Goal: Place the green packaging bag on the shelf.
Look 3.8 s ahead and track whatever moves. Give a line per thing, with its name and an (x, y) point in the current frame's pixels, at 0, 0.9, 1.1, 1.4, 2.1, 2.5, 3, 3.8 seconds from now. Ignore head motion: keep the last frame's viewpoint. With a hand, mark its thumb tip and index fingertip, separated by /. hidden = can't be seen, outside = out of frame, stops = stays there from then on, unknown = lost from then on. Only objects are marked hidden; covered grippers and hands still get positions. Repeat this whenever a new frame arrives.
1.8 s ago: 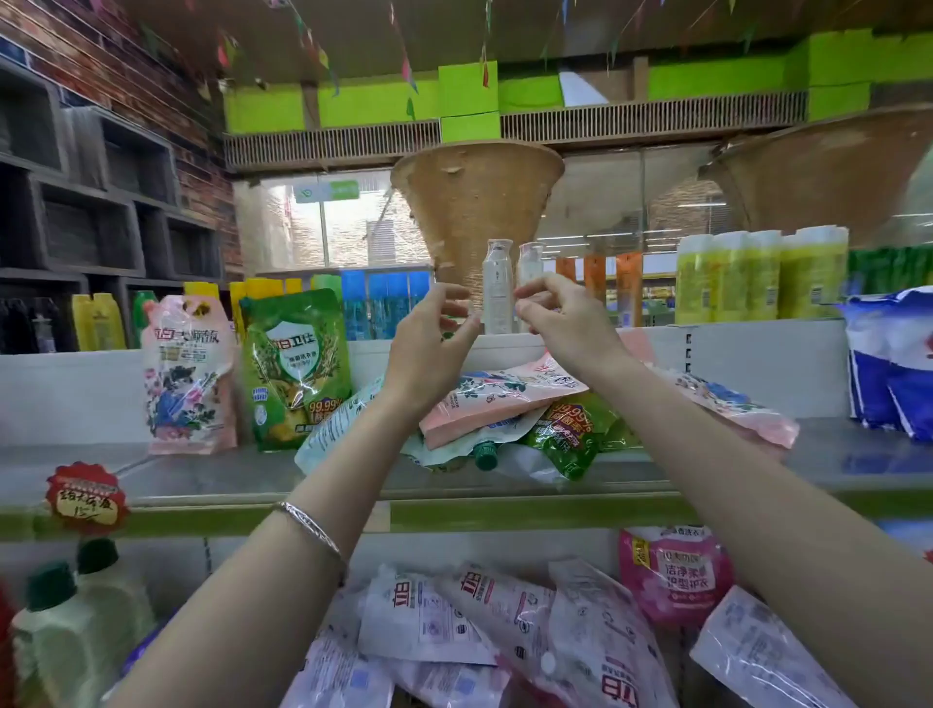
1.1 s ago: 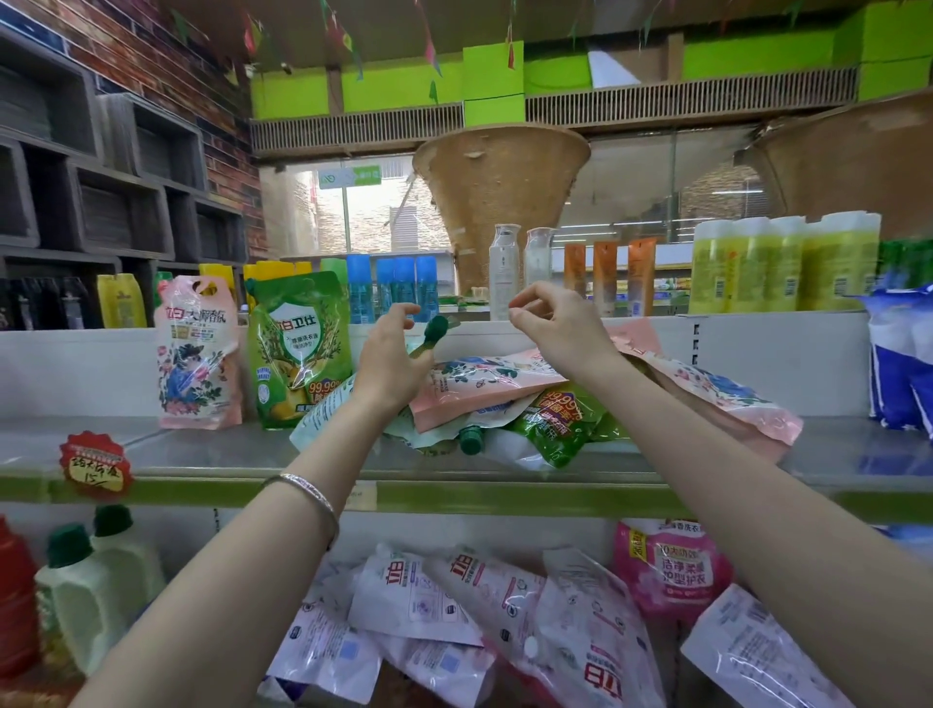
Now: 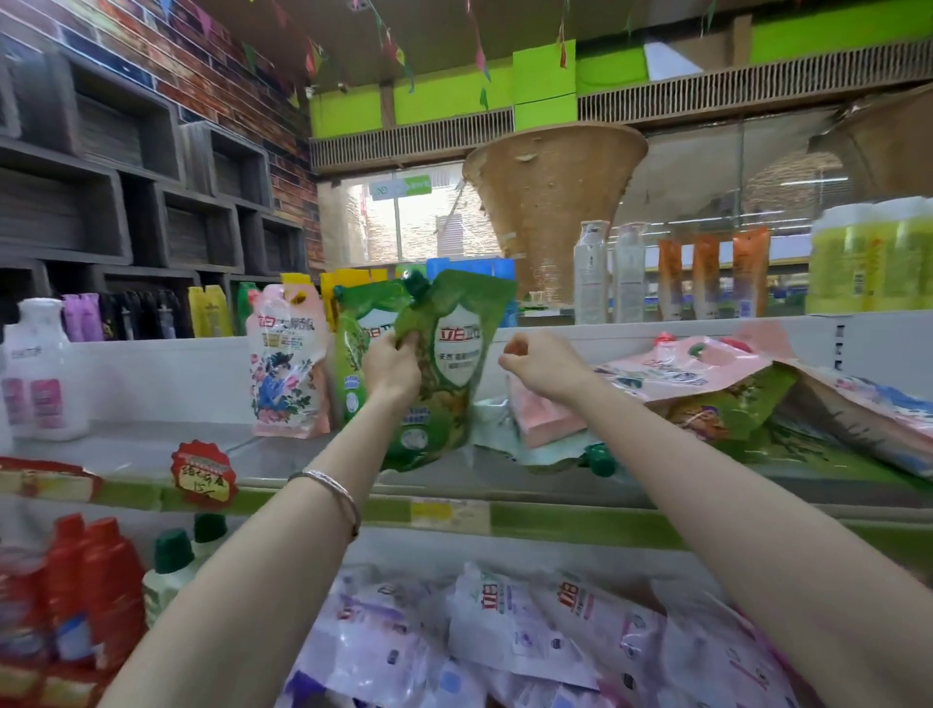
green detergent pouch with deer: (442, 365) (392, 367) (393, 364) (397, 364) (387, 356) (377, 364) (389, 365) (380, 362)
left hand: (411, 329)/(425, 346) (378, 377)/(377, 373) (379, 383)/(377, 379) (373, 353)/(371, 363) (334, 367)/(343, 362) (327, 401)/(344, 397) (327, 388)/(338, 381) (317, 408)/(335, 407)
right hand: (501, 352)/(507, 357) (433, 343)/(441, 333) (426, 328)/(433, 338) (455, 339)/(435, 354) (447, 323)/(425, 346) (433, 353)/(411, 365) (427, 383)/(420, 369) (435, 415)/(423, 404)

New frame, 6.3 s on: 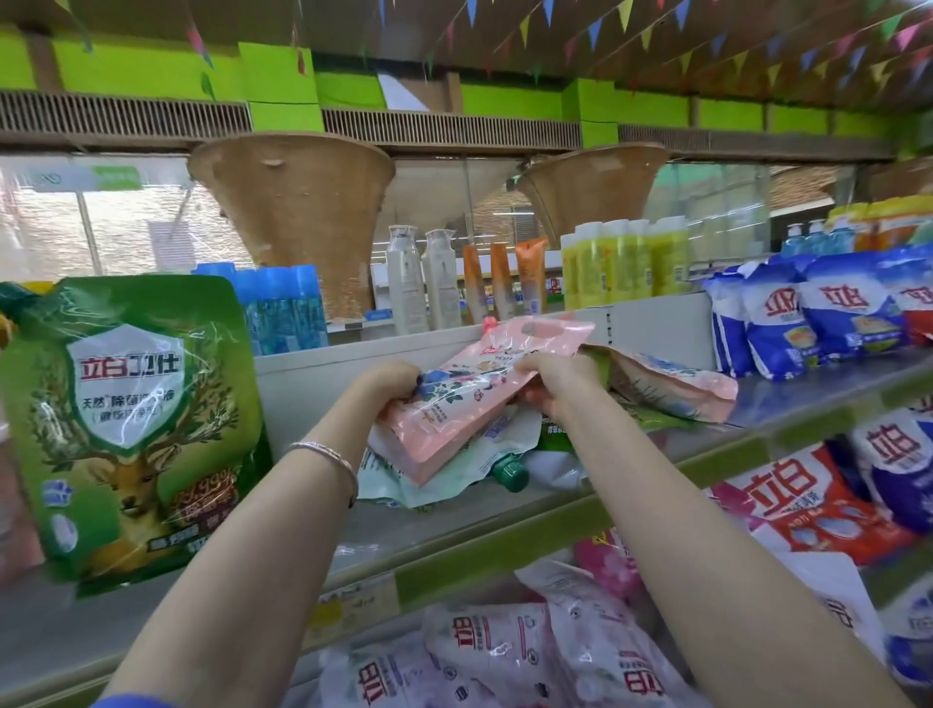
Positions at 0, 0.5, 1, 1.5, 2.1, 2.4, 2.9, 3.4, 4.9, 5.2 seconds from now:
pink floral detergent pouch: (474, 387) (436, 366) (206, 334) outside outside outside outside outside stops
green detergent pouch with deer: (452, 470) (452, 470) (452, 470) (452, 470) (452, 470) (452, 470) (452, 470) (452, 470) (412, 391) (341, 388)
left hand: (418, 377)/(426, 398) (379, 347)/(383, 371) (95, 326)/(88, 349) outside outside outside outside outside (403, 350)/(404, 337) (305, 307)/(302, 292)
right hand: (510, 372)/(522, 371) (495, 366)/(477, 357) (324, 322)/(299, 323) outside outside outside outside outside (501, 304)/(484, 329) (404, 353)/(417, 341)

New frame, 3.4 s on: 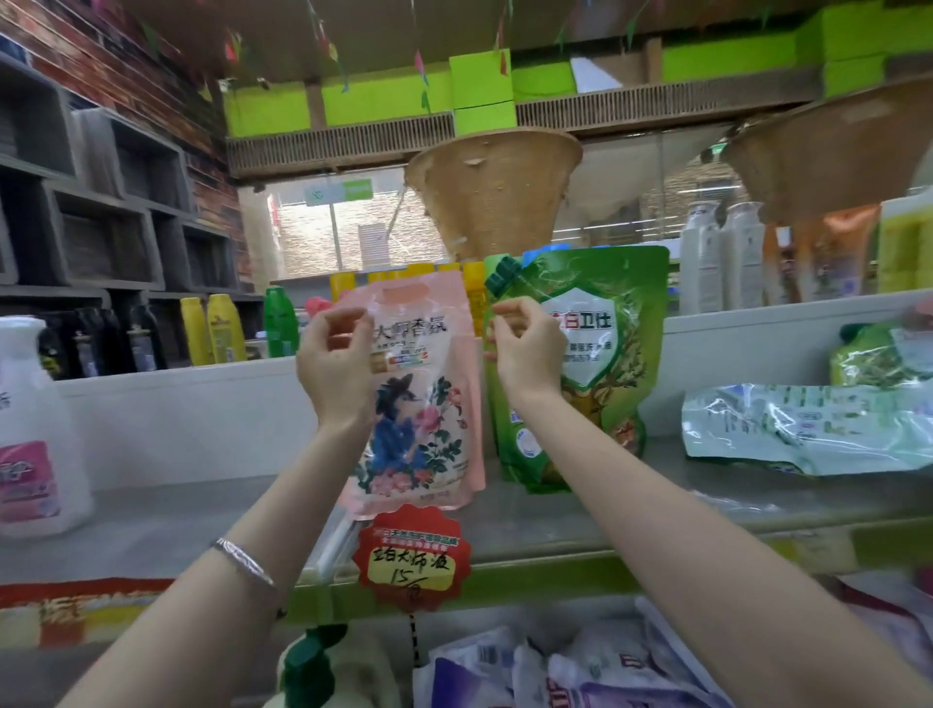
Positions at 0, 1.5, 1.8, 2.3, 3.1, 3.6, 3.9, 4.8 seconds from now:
green detergent pouch with deer: (816, 428) (749, 367) (683, 357) (686, 360) (687, 348) (695, 346) (686, 348) (698, 343)
left hand: (365, 311)/(361, 310) (831, 317)/(827, 304) (713, 275)/(702, 262) (687, 301)/(695, 259) (657, 319)/(628, 299) (654, 376)/(673, 368) (644, 384)/(629, 380) (802, 342)/(752, 311)
right hand: (499, 318)/(491, 313) outside/(884, 301) (782, 325)/(778, 314) (756, 325)/(753, 326) (774, 350)/(760, 346) (768, 367)/(758, 362) (776, 367)/(760, 362) (798, 339)/(797, 317)

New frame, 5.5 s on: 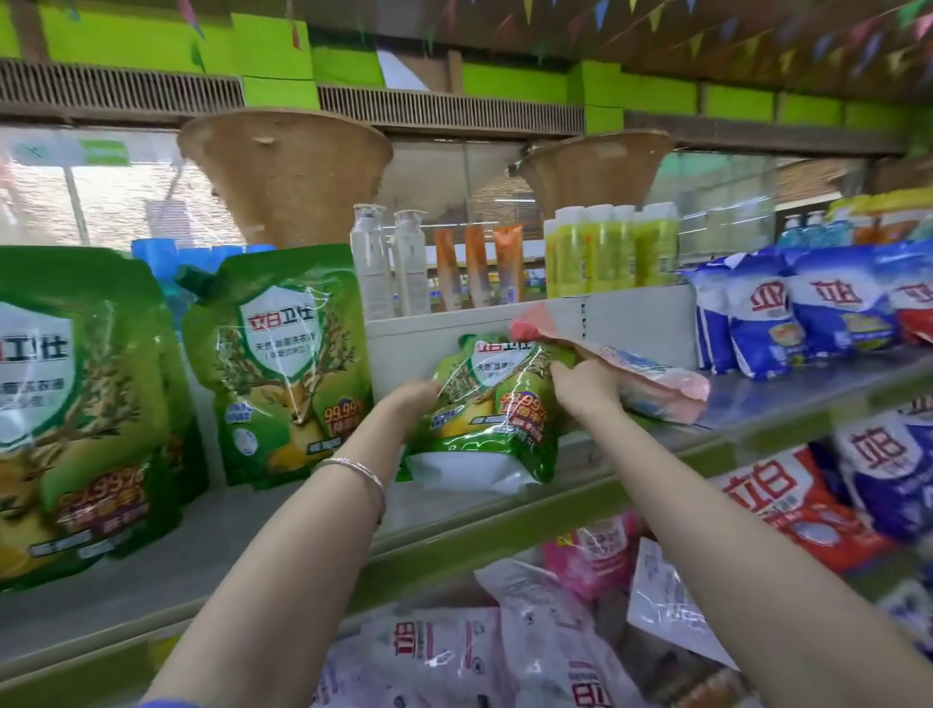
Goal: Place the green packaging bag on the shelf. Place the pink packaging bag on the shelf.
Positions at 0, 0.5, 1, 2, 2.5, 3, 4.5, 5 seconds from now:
green detergent pouch with deer: (488, 409) (465, 389) (275, 352) (287, 382) (282, 380) stops
pink floral detergent pouch: (634, 372) (634, 372) (634, 372) (634, 372) (634, 372) (634, 372) (634, 372) (603, 371)
left hand: (442, 387)/(434, 396) (410, 359)/(406, 368) (189, 325)/(182, 326) (196, 362)/(177, 362) (174, 386)/(165, 393) (298, 474)/(261, 352) (448, 424)/(441, 371) (571, 358)/(564, 378)
right hand: (559, 359)/(581, 372) (533, 338)/(521, 344) (401, 296)/(379, 306) (384, 326)/(365, 345) (365, 376)/(365, 378) (301, 459)/(363, 394) (515, 407)/(520, 414) (604, 372)/(600, 361)

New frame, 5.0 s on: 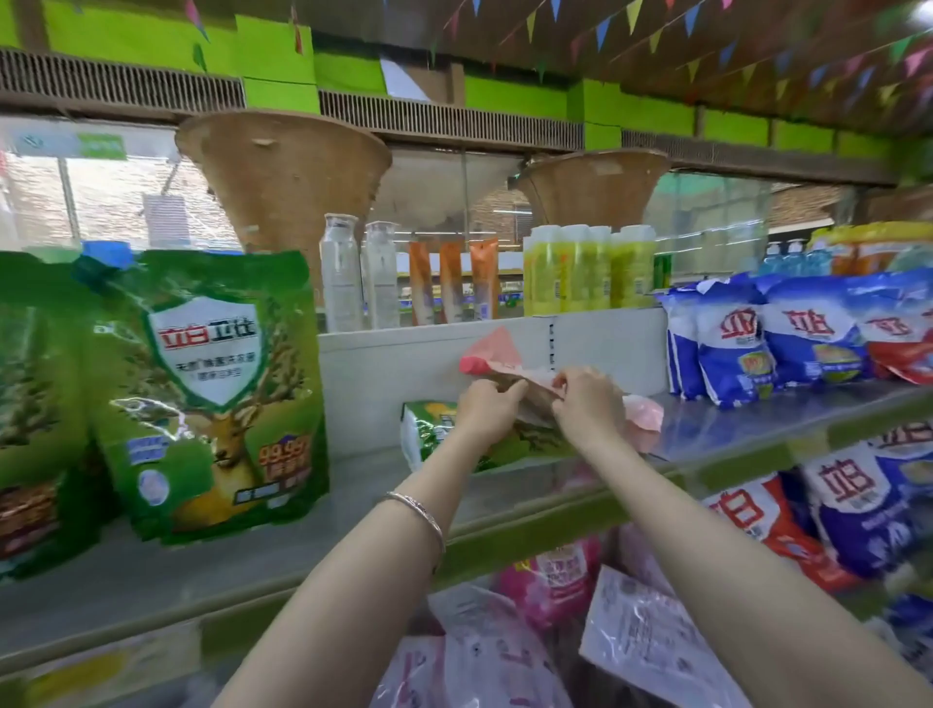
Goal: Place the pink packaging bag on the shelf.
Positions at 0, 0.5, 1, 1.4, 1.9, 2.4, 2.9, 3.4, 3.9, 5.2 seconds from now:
pink floral detergent pouch: (561, 394) (578, 384) (586, 351) (436, 360) outside outside outside outside outside outside
left hand: (525, 381)/(519, 400) (533, 365)/(543, 372) (549, 293)/(555, 291) (382, 288)/(392, 282) outside outside outside outside outside outside
right hand: (561, 396)/(558, 384) (563, 382)/(563, 395) (623, 337)/(608, 358) (503, 337)/(485, 348) (238, 330)/(221, 363) outside outside outside outside outside

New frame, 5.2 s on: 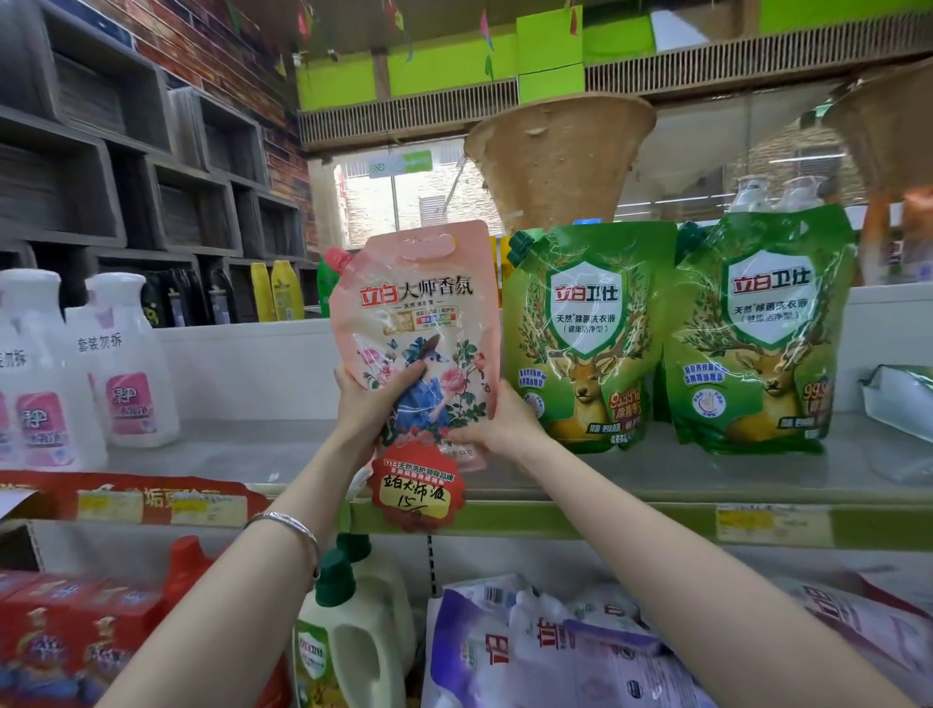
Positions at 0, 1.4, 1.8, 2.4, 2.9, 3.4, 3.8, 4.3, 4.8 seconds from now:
left hand: (422, 372)/(375, 367) (373, 346)/(399, 370) (400, 356)/(421, 374) (399, 355)/(419, 374) (397, 368)/(379, 383) (396, 384)/(372, 391) (405, 390)/(345, 366) (541, 406)/(527, 366) (751, 423)/(734, 382)
right hand: (441, 438)/(473, 394) (409, 412)/(484, 370) (406, 410)/(468, 377) (403, 405)/(467, 378) (422, 414)/(496, 375) (432, 421)/(482, 383) (460, 407)/(508, 369) (555, 398)/(569, 389) (738, 395)/(746, 388)

